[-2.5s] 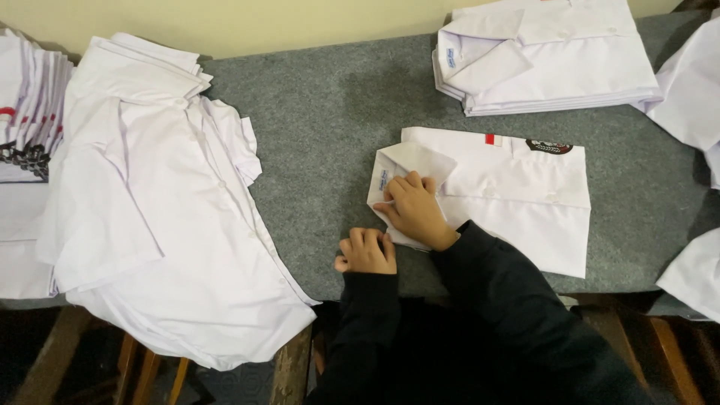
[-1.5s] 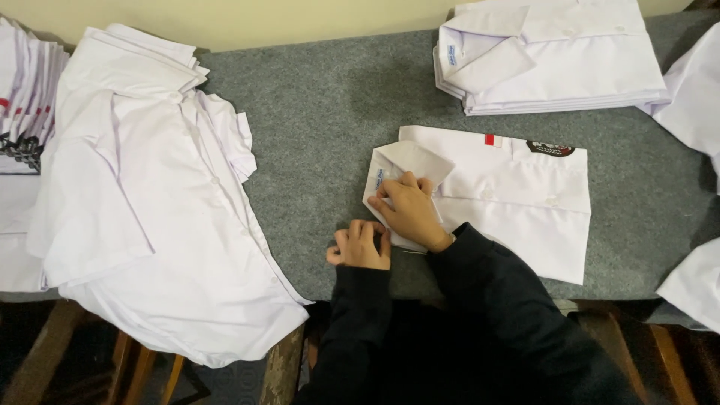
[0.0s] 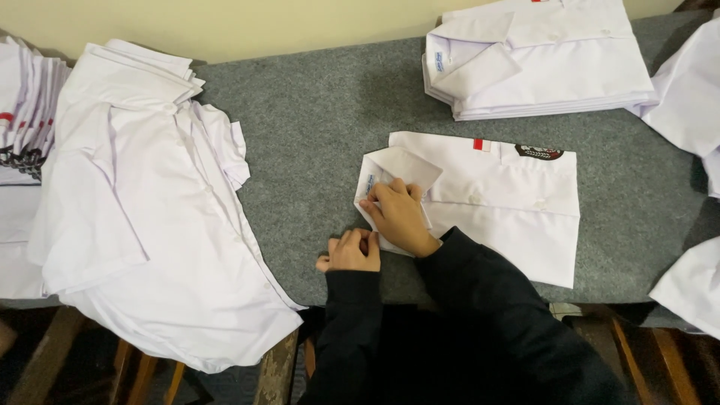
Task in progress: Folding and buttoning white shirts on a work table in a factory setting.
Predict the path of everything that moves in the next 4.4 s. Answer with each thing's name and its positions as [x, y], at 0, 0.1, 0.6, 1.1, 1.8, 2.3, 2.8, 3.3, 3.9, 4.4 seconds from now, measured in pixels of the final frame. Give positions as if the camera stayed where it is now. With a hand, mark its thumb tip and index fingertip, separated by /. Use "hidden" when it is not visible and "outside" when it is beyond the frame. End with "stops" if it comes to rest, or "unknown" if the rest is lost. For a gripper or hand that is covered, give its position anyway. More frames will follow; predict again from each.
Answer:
left hand: [372, 236]/[370, 241] [372, 237]/[368, 242] [366, 243]/[363, 248] [368, 242]/[362, 244] [376, 241]/[373, 232] [376, 250]/[373, 245] [373, 255]/[375, 245] [378, 136]/[372, 139] [390, 142]/[387, 145] [383, 140]/[381, 144]
right hand: [361, 203]/[373, 204] [361, 204]/[373, 203] [357, 206]/[373, 205] [356, 208]/[372, 205] [422, 202]/[414, 194] [411, 262]/[405, 250] [410, 269]/[402, 250] [435, 153]/[435, 145] [388, 175]/[399, 164] [389, 171]/[398, 178]

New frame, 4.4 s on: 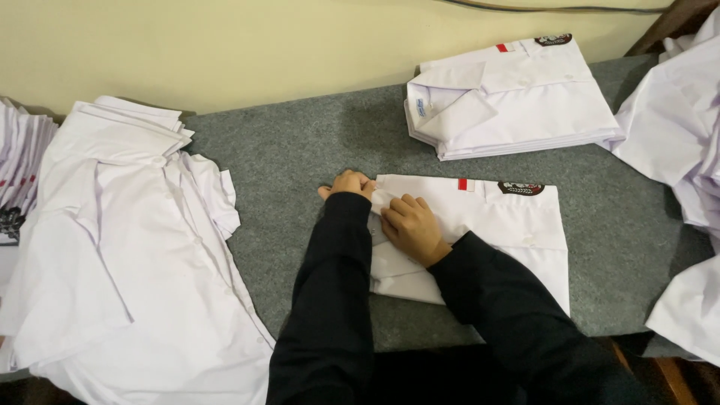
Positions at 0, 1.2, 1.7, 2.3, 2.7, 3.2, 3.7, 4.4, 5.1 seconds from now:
left hand: [372, 183]/[370, 187] [374, 187]/[370, 190] [381, 177]/[375, 180] [411, 193]/[406, 178] [406, 204]/[402, 178] [405, 206]/[401, 178] [371, 264]/[370, 241] [370, 293]/[373, 280] [489, 367]/[502, 343]
right hand: [380, 215]/[390, 221] [379, 218]/[387, 219] [382, 219]/[389, 218] [413, 230]/[408, 215] [488, 208]/[508, 184] [493, 211]/[541, 187] [548, 286]/[599, 253] [552, 291]/[584, 268] [565, 262]/[555, 248]

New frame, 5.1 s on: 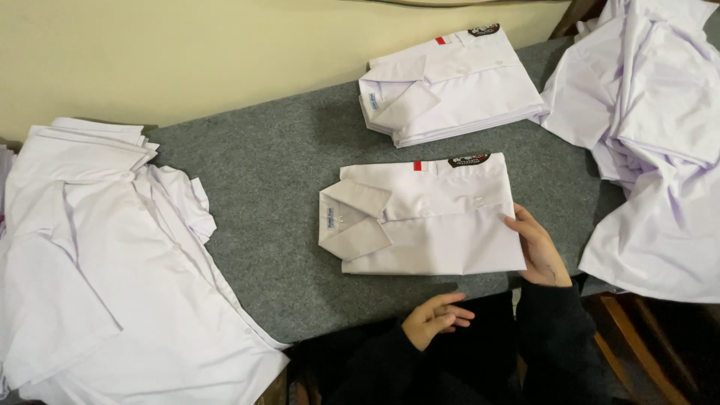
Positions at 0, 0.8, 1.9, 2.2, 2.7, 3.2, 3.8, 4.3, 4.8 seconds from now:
folded white shirt with badge: [423, 217] [464, 215] [450, 65] [441, 86] [447, 81] [449, 78] [449, 85] [448, 83] [446, 88]
left hand: [453, 316]/[464, 296] [398, 216]/[426, 208] [323, 62]/[354, 47] [349, 80]/[360, 76] [362, 82]/[366, 81] [423, 38]/[415, 24] [431, 73]/[410, 60] [430, 70]/[402, 57] [422, 70]/[391, 63]
right hand: [505, 216]/[498, 206] [553, 229]/[563, 173] [553, 44]/[549, 1] [522, 57]/[514, 36] [521, 62]/[521, 42] [493, 21]/[498, 8] [464, 55]/[478, 40] [468, 47]/[478, 39] [465, 51]/[479, 34]

